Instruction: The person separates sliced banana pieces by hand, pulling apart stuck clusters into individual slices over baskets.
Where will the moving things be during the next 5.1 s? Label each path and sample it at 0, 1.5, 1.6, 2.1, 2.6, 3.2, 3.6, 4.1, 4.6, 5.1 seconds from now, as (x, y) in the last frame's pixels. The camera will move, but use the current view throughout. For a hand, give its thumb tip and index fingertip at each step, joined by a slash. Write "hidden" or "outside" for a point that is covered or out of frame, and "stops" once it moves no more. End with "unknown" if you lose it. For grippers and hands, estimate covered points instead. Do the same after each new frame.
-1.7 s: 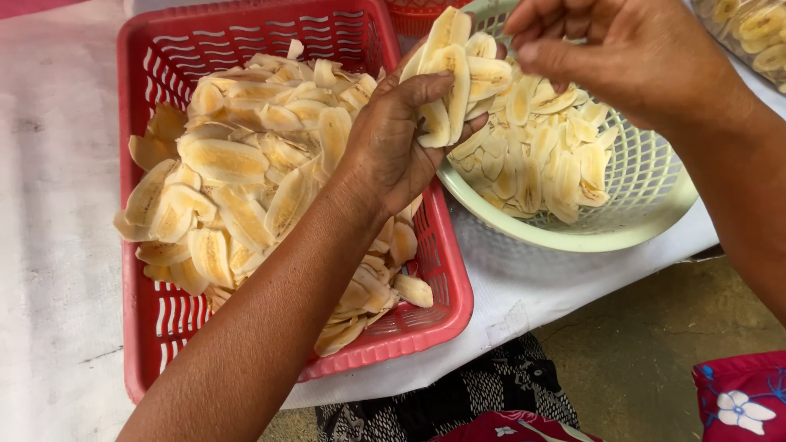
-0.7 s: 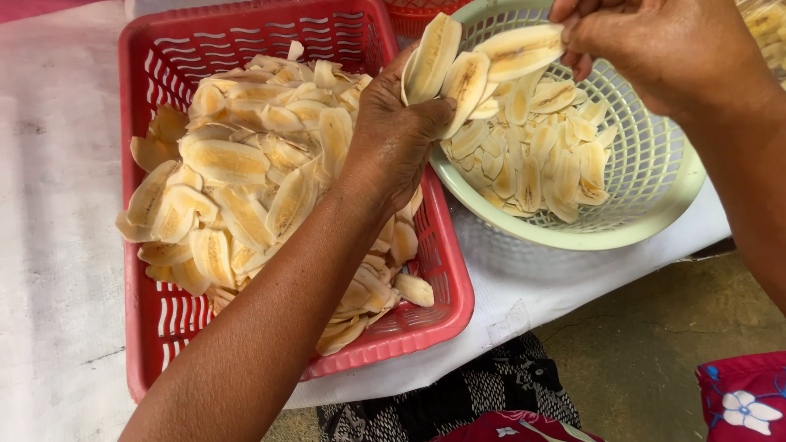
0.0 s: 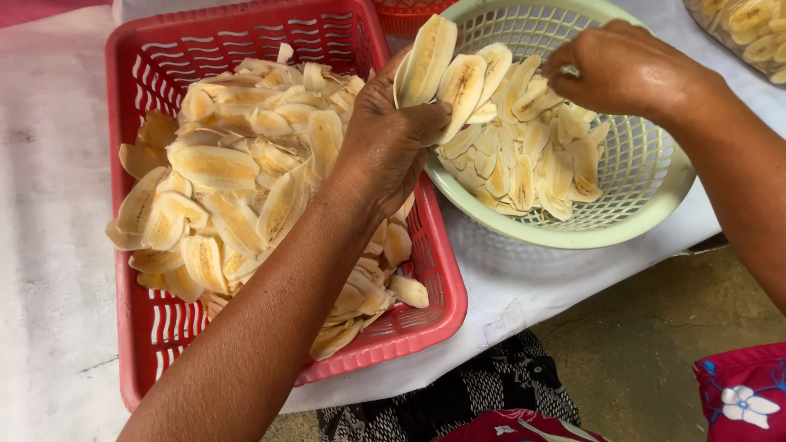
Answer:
bunch of banana slices: (450, 79) (423, 70) (431, 73) (437, 76) (420, 71) stops
banana slice: hidden (450, 66) (463, 74) (493, 79) (512, 134) hidden hidden hidden hidden hidden
left hand: (449, 117)/(445, 45) (421, 106)/(428, 44) (433, 103)/(435, 47) (454, 100)/(455, 60) (425, 90)/(422, 52) (432, 96)/(426, 58) stops
right hand: (554, 82)/(546, 73) (505, 68)/(478, 38) (515, 40)/(485, 33) (521, 61)/(525, 61) (541, 125)/(528, 120) (483, 119)/(487, 102) (486, 122)/(484, 98) (486, 107)/(478, 89) (505, 91)/(499, 87) (516, 82)/(492, 83)

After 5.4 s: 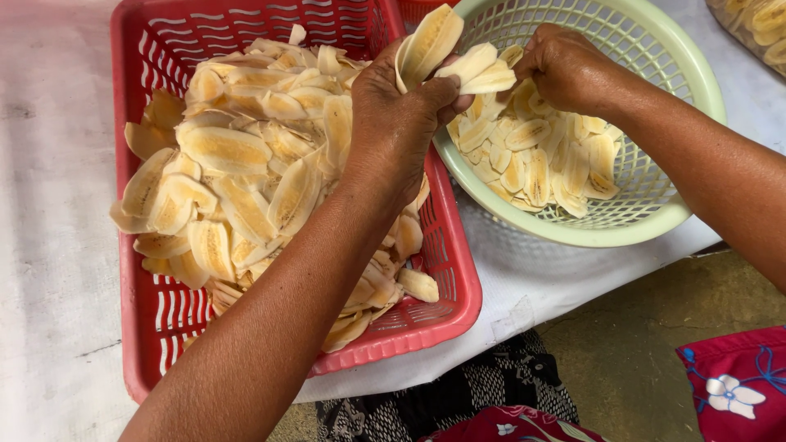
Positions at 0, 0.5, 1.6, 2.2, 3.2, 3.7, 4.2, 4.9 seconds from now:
bunch of banana slices: (447, 59) (450, 61) (475, 73) (435, 59) (469, 56) (495, 87) (508, 101) (510, 111)
left hand: (454, 83)/(447, 41) (457, 83)/(451, 40) (498, 99)/(491, 63) (449, 64)/(453, 54) (463, 56)/(489, 59) (497, 95)/(497, 80) (504, 113)/(507, 81) (496, 93)/(504, 84)
right hand: (538, 78)/(508, 87) (549, 31)/(532, 35) (530, 87)/(523, 57) (515, 109)/(507, 99) (577, 98)/(560, 96) (583, 137)/(572, 134) (574, 74)/(554, 75) (588, 91)/(590, 79)

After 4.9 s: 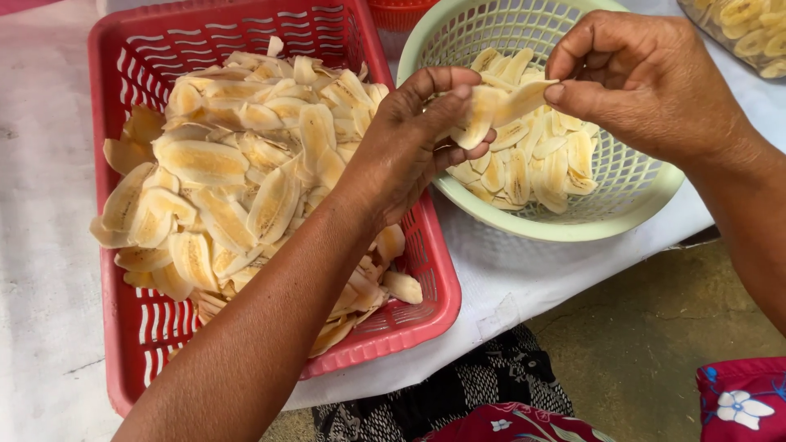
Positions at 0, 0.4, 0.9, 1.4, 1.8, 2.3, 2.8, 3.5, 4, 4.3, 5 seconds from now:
bunch of banana slices: (479, 113) (473, 110) (470, 100) (483, 111) (488, 115) (449, 104) (453, 110) hidden hidden hidden hidden
banana slice: (523, 101) (532, 94) (569, 112) hidden hidden hidden hidden hidden hidden hidden hidden
left hand: (463, 97)/(472, 87) (486, 122)/(476, 87) (462, 105)/(464, 87) (481, 110)/(471, 96) (472, 115)/(449, 63) (445, 65)/(409, 25) (451, 78)/(422, 21) (402, 30)/(388, 20) (316, 107)/(337, 102) (336, 164)/(349, 132) (323, 116)/(327, 113)
right hand: (552, 91)/(553, 79) (566, 85)/(566, 74) (582, 93)/(566, 87) (526, 90)/(500, 59) (504, 103)/(494, 83) (480, 141)/(460, 123) (481, 87)/(454, 82) (495, 90)/(505, 83) (468, 68)/(469, 47) (386, 114)/(383, 84) (258, 23)/outside

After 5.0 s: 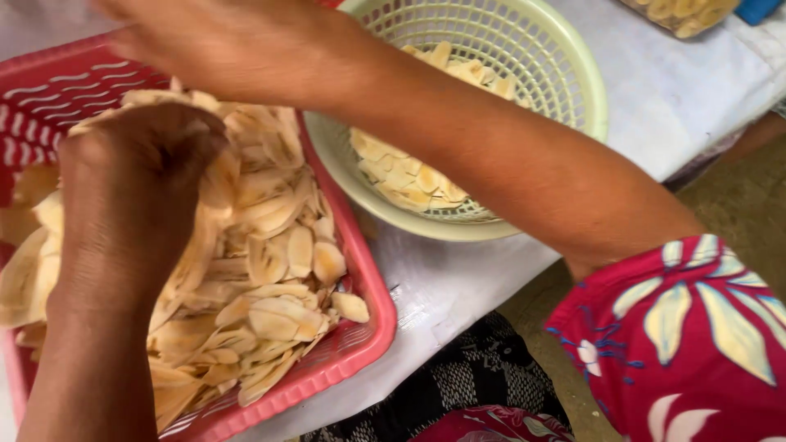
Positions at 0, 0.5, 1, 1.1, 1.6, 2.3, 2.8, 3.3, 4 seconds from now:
bunch of banana slices: (211, 166) (257, 111) (255, 141) (254, 146) (253, 170) (397, 13) (416, 78) (433, 93) (417, 95)
left hand: (209, 131)/(213, 128) (200, 70)/(190, 76) (135, 122)/(123, 95) (127, 133)/(117, 98) (244, 171)/(257, 151) (373, 11)/outside (407, 91)/(411, 56) (413, 97)/(423, 87) (408, 74)/(413, 81)
right hand: (115, 39)/(110, 13) (299, 157)/(283, 139) (192, 117)/(202, 93) (185, 118)/(195, 93) (279, 145)/(311, 115) (466, 109)/(461, 110) (490, 116)/(482, 90) (496, 82)/(474, 69) (486, 58)/(482, 39)

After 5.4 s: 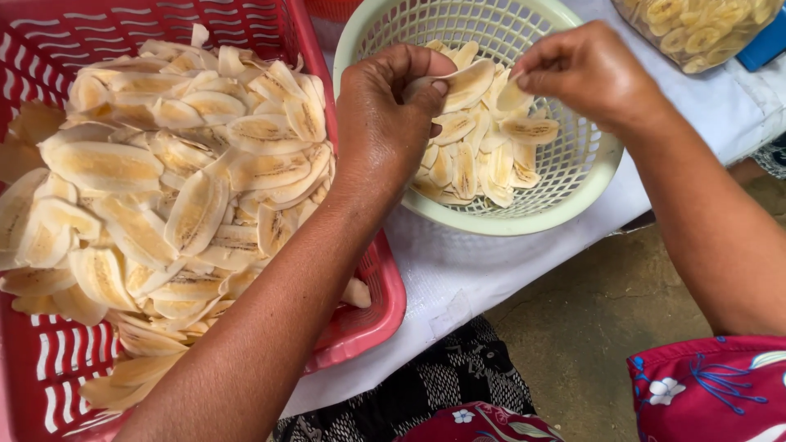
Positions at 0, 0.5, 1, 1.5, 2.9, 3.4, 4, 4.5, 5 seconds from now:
bunch of banana slices: (459, 86) (442, 71) (446, 75) (461, 65) hidden hidden hidden hidden hidden
bunch of banana slices: hidden hidden hidden hidden hidden hidden (283, 167) (269, 150) (251, 77)
left hand: (443, 84)/(451, 80) (442, 85)/(438, 60) (447, 87)/(449, 55) (420, 77)/(424, 59) (295, 67)/(297, 48) (261, 179)/(270, 100) (279, 182)/(309, 146) (272, 144)/(283, 99) (209, 58)/(216, 24)
right hand: (520, 83)/(516, 73) (551, 89)/(528, 78) (510, 76)/(487, 48) (489, 57)/(485, 48) (446, 125)/(419, 87) (308, 185)/(265, 138) (321, 150)/(298, 107) (327, 179)/(323, 117) (311, 198)/(324, 139)

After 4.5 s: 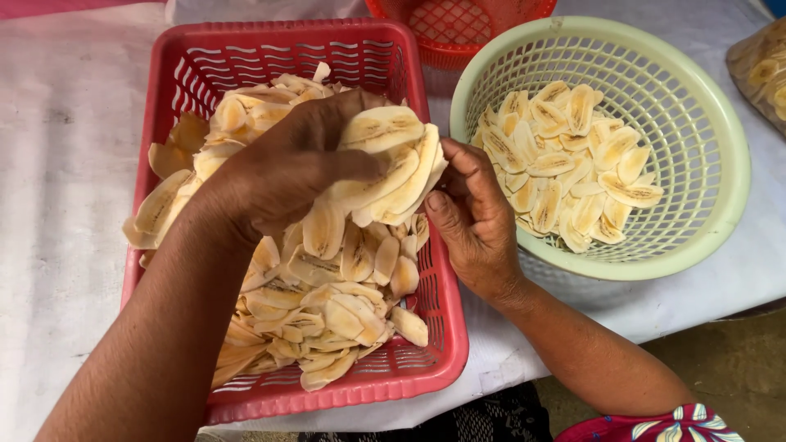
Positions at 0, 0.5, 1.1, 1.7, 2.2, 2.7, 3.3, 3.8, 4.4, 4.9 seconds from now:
bunch of banana slices: (387, 166) (381, 100) (345, 88) (364, 72) (433, 61) (433, 59) (446, 66) (442, 58) (425, 48) (461, 69)
pale green round colander: (601, 147) (601, 147) (601, 147) (601, 147) (591, 119) (582, 182) (569, 158) stops
banana slice: hidden hidden (390, 166) (569, 102) hidden hidden hidden hidden hidden hidden
banana slice: hidden hidden hidden hidden (593, 40) (563, 85) (501, 124) hidden hidden hidden
banana slice: hidden hidden hidden hidden hidden hidden hidden (412, 37) (403, 36) (435, 48)
left hand: (393, 162)/(406, 123) (353, 83)/(361, 54) (358, 121)/(324, 40) (367, 89)/(339, 17) (426, 37)/outside (426, 47)/outside (424, 51)/(420, 7) (385, 34)/(414, 3) (361, 24)/outside (376, 27)/(448, 13)
right hand: (429, 198)/(434, 141) (409, 212)/(432, 161) (436, 184)/(441, 177) (588, 91)/(581, 75) (599, 28)/(601, 25) (567, 85)/(557, 74) (525, 98)/(506, 90) (494, 63)/(508, 31) (453, 99)/(453, 76) (452, 45)/(460, 9)

